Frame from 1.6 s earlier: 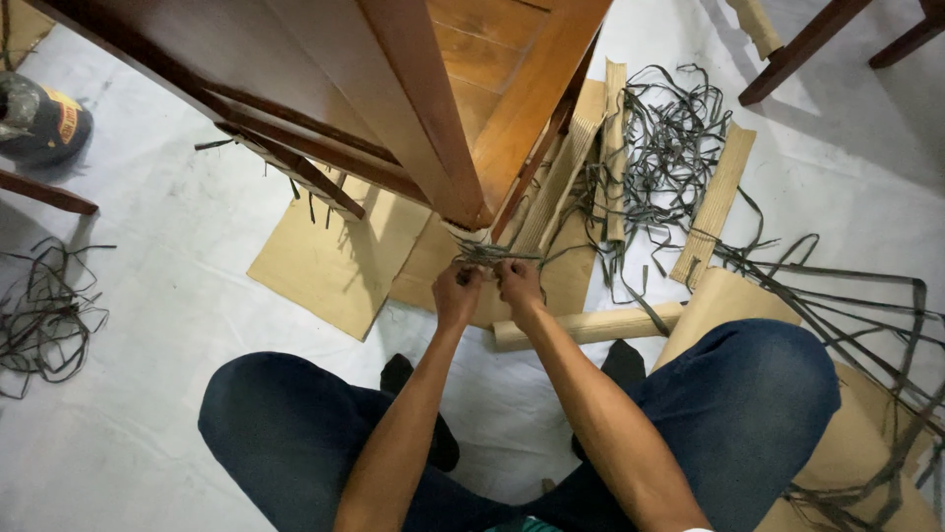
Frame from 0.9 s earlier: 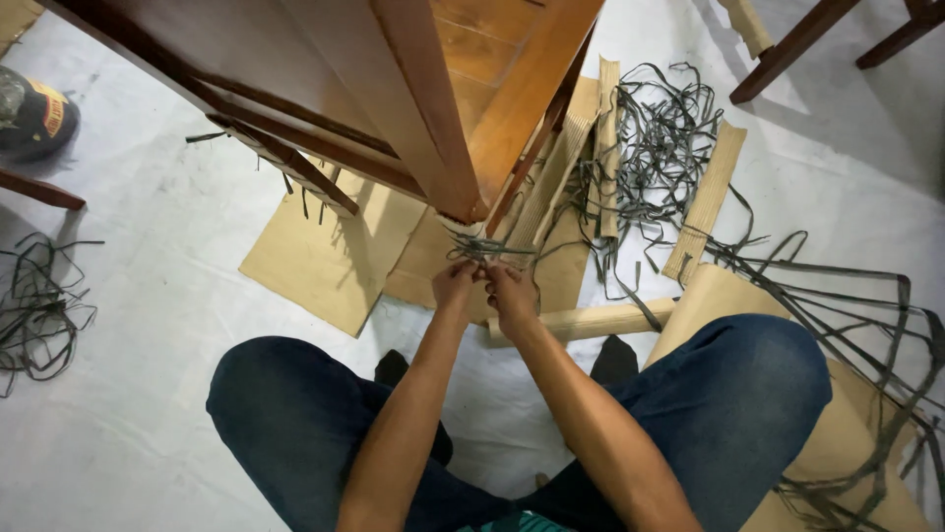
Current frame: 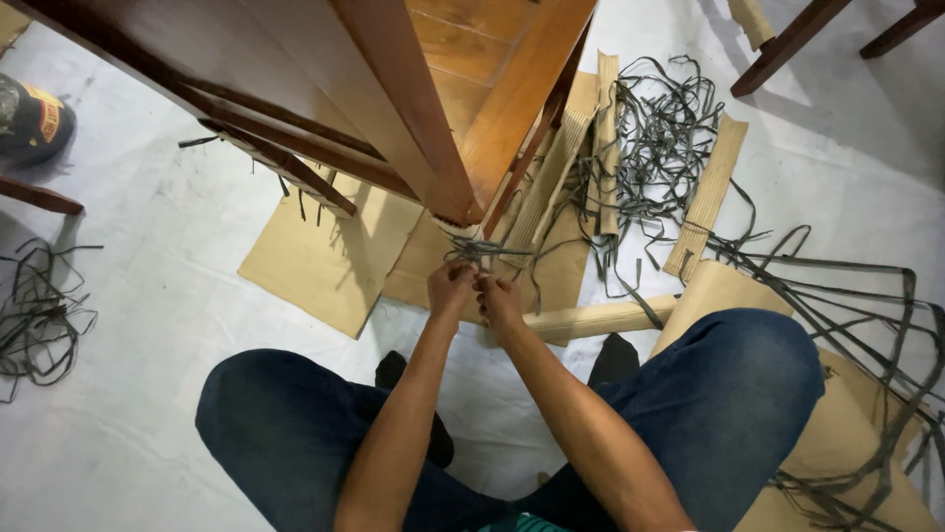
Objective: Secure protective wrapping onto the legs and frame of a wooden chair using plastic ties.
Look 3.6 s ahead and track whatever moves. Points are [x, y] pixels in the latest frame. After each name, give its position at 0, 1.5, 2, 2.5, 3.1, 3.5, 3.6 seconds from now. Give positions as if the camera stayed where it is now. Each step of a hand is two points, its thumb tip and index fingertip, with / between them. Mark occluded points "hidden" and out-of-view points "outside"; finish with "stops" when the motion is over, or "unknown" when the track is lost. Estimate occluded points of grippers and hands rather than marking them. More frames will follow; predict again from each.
right hand: [483, 276]/[478, 282] [486, 270]/[484, 276] [485, 262]/[482, 271] [486, 266]/[492, 268] [491, 261]/[493, 268] [501, 259]/[500, 267] [502, 260]/[501, 268]

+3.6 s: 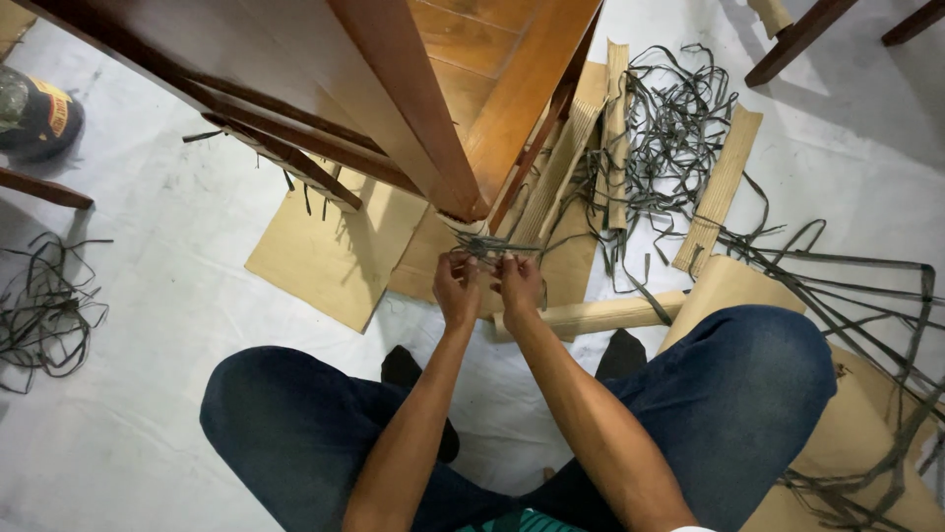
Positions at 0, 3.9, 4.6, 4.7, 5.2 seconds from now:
dark grey plastic tie: hidden [612, 163] [625, 204] [638, 211] [636, 216]
left hand: [472, 258]/[468, 258] [518, 417]/[526, 397] [525, 358]/[531, 330] [517, 348]/[525, 319] [509, 331]/[521, 303]
right hand: [508, 254]/[508, 263] [630, 198]/[631, 205] [635, 207]/[649, 202] [644, 198]/[655, 194] [654, 202]/[653, 204]

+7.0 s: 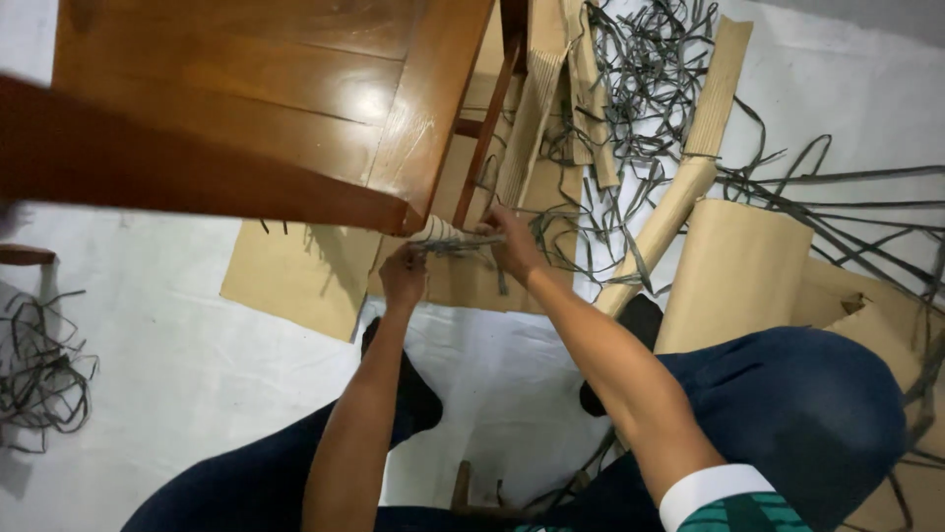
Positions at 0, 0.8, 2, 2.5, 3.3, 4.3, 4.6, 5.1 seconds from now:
dark grey plastic tie: [461, 241] [452, 280] [441, 275] [454, 268] [465, 263] [458, 265] stops
left hand: [423, 257]/[422, 258] [425, 293]/[428, 288] [434, 290]/[437, 282] [450, 274]/[447, 280] [413, 273]/[416, 271] [415, 266]/[414, 266] [437, 258]/[433, 264] [447, 261]/[443, 266]
right hand: [481, 230]/[481, 228] [455, 279]/[451, 278] [444, 291]/[445, 293] [453, 280]/[454, 279] [494, 246]/[489, 250] [473, 258]/[472, 261] [469, 253]/[469, 263] [465, 254]/[464, 262]

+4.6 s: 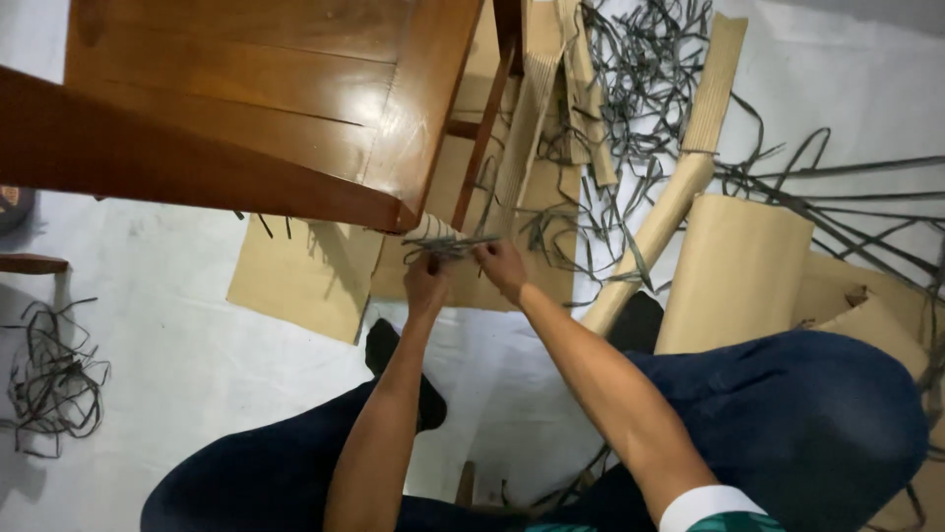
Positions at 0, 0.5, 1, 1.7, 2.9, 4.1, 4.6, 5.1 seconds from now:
dark grey plastic tie: hidden hidden hidden hidden hidden hidden [569, 245] [571, 264]
left hand: [444, 252]/[440, 258] [454, 255]/[450, 260] [451, 247]/[451, 249] [454, 256]/[452, 258] [457, 256]/[453, 254] [443, 257]/[438, 254] [440, 294]/[433, 286] [428, 343]/[425, 335]
right hand: [476, 246]/[475, 257] [471, 247]/[470, 255] [460, 258]/[465, 264] [462, 257]/[469, 263] [472, 244]/[465, 251] [482, 245]/[478, 250] [550, 255]/[555, 244] [573, 279]/[566, 287]

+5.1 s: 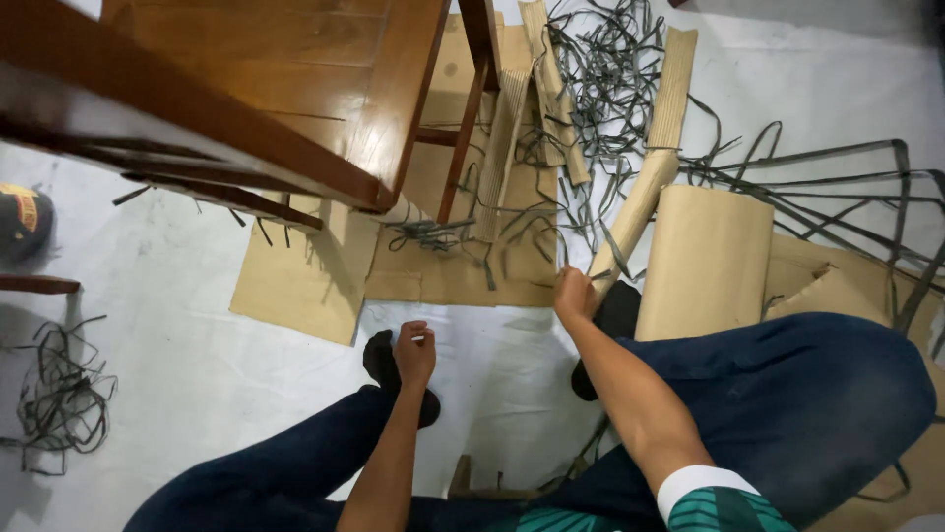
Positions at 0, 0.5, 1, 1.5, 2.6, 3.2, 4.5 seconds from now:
dark grey plastic tie: [563, 251] [528, 253] [474, 228] [451, 257] [432, 265] [434, 269] [446, 272]
left hand: [429, 329]/[425, 322] [293, 288]/[296, 267] [382, 259]/[380, 238] [394, 256]/[392, 253] [414, 291]/[414, 292] [437, 283]/[433, 295] [417, 271]/[421, 273]
right hand: [564, 264]/[559, 274] [555, 232]/[546, 236] [465, 214]/[465, 213] [441, 237]/[439, 241] [442, 265]/[438, 262] [433, 270]/[432, 268] [458, 250]/[454, 262]

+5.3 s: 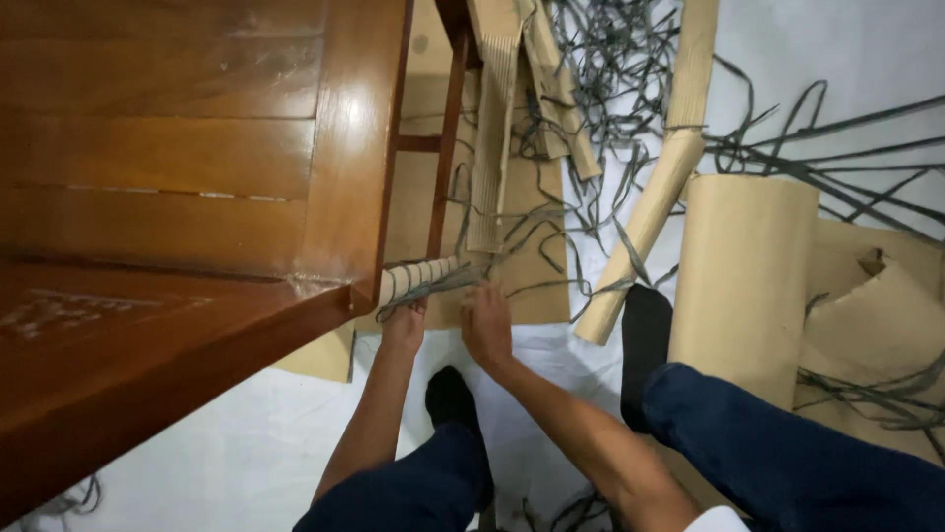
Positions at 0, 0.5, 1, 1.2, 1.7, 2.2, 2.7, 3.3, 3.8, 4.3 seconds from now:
dark grey plastic tie: [450, 293] [460, 284] [462, 278] [461, 278] [455, 290] [454, 288] [453, 287] [458, 288] [458, 273] [458, 273]
left hand: [412, 293]/[413, 291] [412, 295]/[422, 282] [446, 278]/[433, 288] [444, 278]/[429, 286] [439, 284]/[424, 280] [445, 281]/[427, 284] [439, 282]/[428, 284] [441, 283]/[436, 289] [423, 292]/[417, 289] [204, 337]/[210, 322]
right hand: [467, 296]/[476, 294] [465, 283]/[458, 272] [464, 271]/[463, 279] [464, 273]/[464, 282] [458, 292]/[456, 300] [455, 283]/[459, 282] [448, 280]/[455, 281] [461, 270]/[468, 278] [495, 257]/[488, 264] outside/[583, 7]

